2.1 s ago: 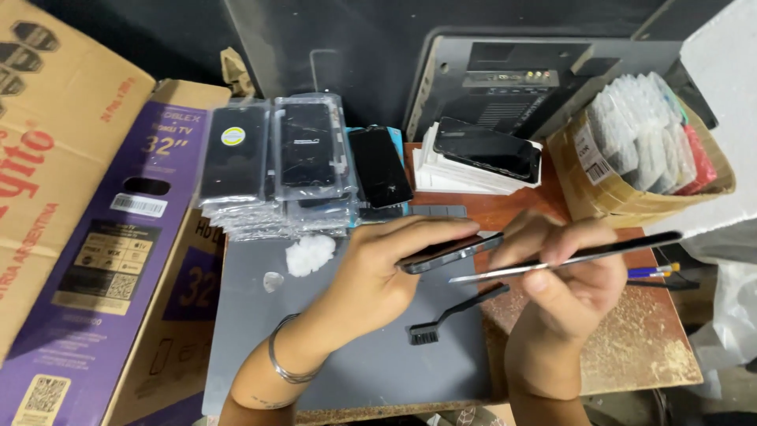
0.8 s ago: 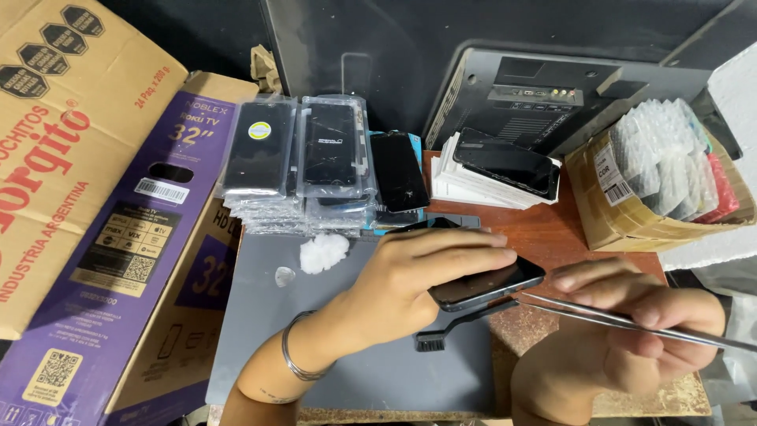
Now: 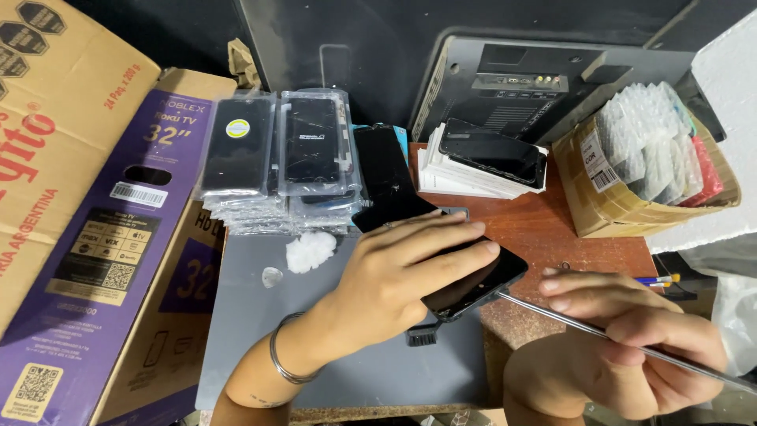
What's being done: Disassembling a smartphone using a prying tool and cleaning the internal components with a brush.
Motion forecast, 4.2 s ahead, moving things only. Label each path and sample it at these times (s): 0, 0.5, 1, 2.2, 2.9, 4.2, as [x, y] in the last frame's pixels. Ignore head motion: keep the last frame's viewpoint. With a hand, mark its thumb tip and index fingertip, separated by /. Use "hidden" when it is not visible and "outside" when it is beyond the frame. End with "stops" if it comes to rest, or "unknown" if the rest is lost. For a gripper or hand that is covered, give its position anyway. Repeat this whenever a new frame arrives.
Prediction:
black smartphone: [440, 253] [441, 258] [445, 259] [439, 272] [438, 259] [456, 263]
long metal tweezers: [625, 340] [625, 304] [623, 334] [631, 344] [624, 360] [629, 349]
left hand: [465, 258]/[489, 248] [474, 271]/[492, 256] [472, 275]/[495, 257] [469, 280]/[496, 272] [477, 266]/[497, 256] [481, 277]/[499, 256]
right hand: [623, 349]/[627, 333] [615, 306]/[607, 302] [638, 345]/[624, 326] [653, 365]/[636, 338] [633, 368]/[656, 364] [645, 381]/[662, 349]

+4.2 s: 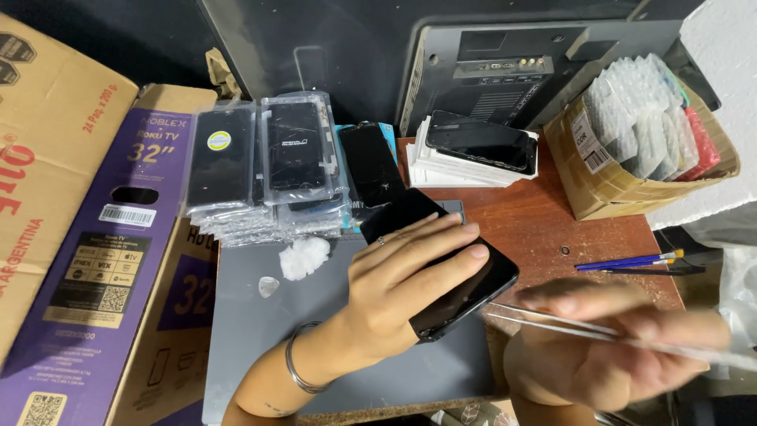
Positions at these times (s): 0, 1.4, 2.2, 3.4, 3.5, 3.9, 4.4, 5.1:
black smartphone: [438, 263] [455, 281] [466, 291] [473, 302] stops
long metal tweezers: [621, 337] [570, 350] [573, 352] [617, 361] [618, 361] [626, 359] [630, 359] [647, 360]
left hand: [464, 275]/[481, 252] [450, 275]/[481, 255] [442, 286]/[492, 268] [450, 289]/[493, 277] [447, 289]/[493, 276] [456, 290]/[496, 280] stops
right hand: [639, 369]/[654, 335] [618, 368]/[536, 324] [598, 395]/[622, 371] [648, 407]/[651, 368] [642, 395]/[645, 365] [647, 393]/[643, 361] [645, 388]/[662, 355] [662, 375]/[665, 358]

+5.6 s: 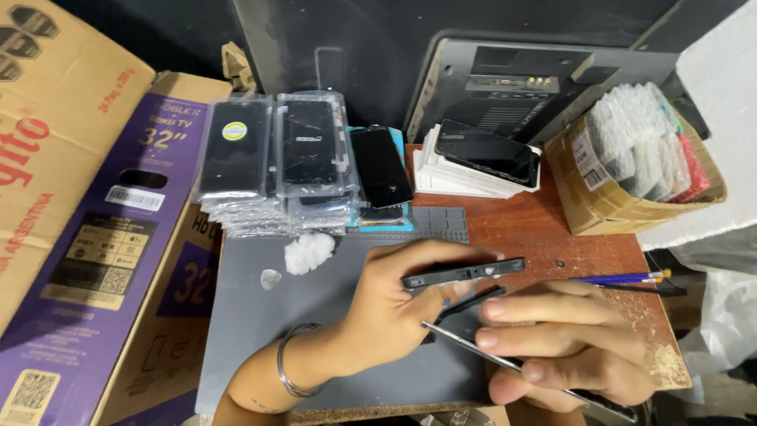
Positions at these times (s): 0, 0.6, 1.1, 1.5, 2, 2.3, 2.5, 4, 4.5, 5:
black smartphone: [462, 273] [425, 249] [411, 233] [439, 253] [448, 254] [436, 253] [428, 252] [419, 245] stops
long metal tweezers: [529, 372] [534, 348] [476, 361] [649, 355] [636, 351] [617, 355] [604, 356] [587, 349] [589, 347] [592, 344]
left hand: [473, 276]/[486, 255] [442, 263]/[431, 222] [426, 245]/[407, 215] [475, 284]/[467, 246] [468, 270]/[479, 253] [465, 262]/[474, 249] [455, 254]/[470, 246] [463, 246]/[471, 242] stops
right hand: [504, 400]/[533, 372] [505, 366]/[524, 337] [456, 366]/[472, 362] [661, 394]/[672, 361] [645, 373]/[655, 348] [607, 353]/[638, 352] [626, 375]/[632, 366] [573, 350]/[556, 310] [580, 354]/[606, 371] [582, 355]/[604, 356]

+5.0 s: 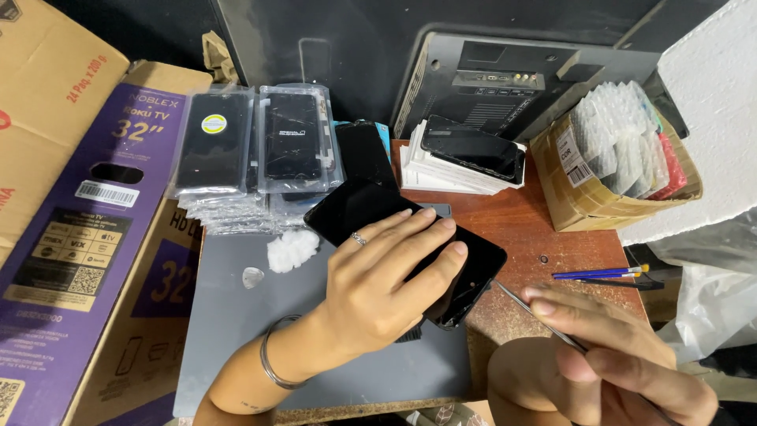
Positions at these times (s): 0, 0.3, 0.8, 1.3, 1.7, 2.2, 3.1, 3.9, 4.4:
black smartphone: [406, 251] [405, 251] [409, 253] [437, 281] [449, 278] [448, 275] [392, 298] [398, 308] [401, 303]
long metal tweezers: [582, 349] [583, 351] [624, 352] [634, 329] [618, 335] [511, 295] [429, 263] stops
black cleaning brush: [414, 333] [414, 333] [414, 333] [414, 333] [414, 333] [435, 314] [490, 315] [468, 337] [479, 324]
left hand: [455, 250]/[460, 249] [453, 252]/[459, 251] [445, 261]/[456, 250] [460, 289]/[460, 269] [415, 273]/[458, 265] [392, 272]/[455, 263] [391, 297]/[426, 298] [417, 312]/[430, 306] [415, 306]/[430, 301]
right hand: [571, 358]/[593, 359] [569, 360]/[594, 356] [614, 357]/[606, 360] [645, 339]/[638, 329] [634, 343]/[639, 340] [443, 264]/[439, 262] [498, 313]/[500, 315] [472, 329]/[485, 354] [484, 322]/[493, 347]

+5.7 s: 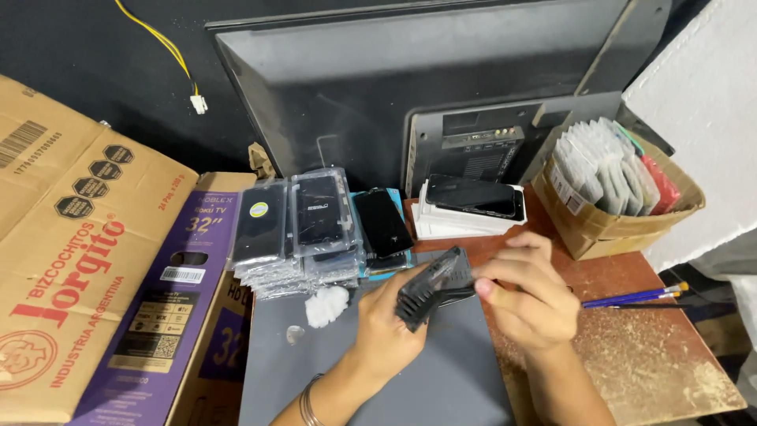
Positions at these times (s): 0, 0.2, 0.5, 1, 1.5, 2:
black smartphone: [433, 284] [426, 281] [412, 279] [392, 275] [388, 265] [385, 265]
black cleaning brush: [464, 291] [499, 257] [476, 268] [489, 247] [454, 278] [463, 283]
left hand: [414, 300]/[426, 268] [422, 295]/[417, 267] [409, 294]/[402, 264] [396, 280]/[383, 251] [392, 273]/[382, 242] [390, 271]/[379, 243]
right hand: [491, 277]/[497, 278] [505, 253]/[506, 260] [490, 255]/[495, 259] [496, 235]/[503, 250] [459, 280]/[461, 274] [459, 289]/[457, 279]

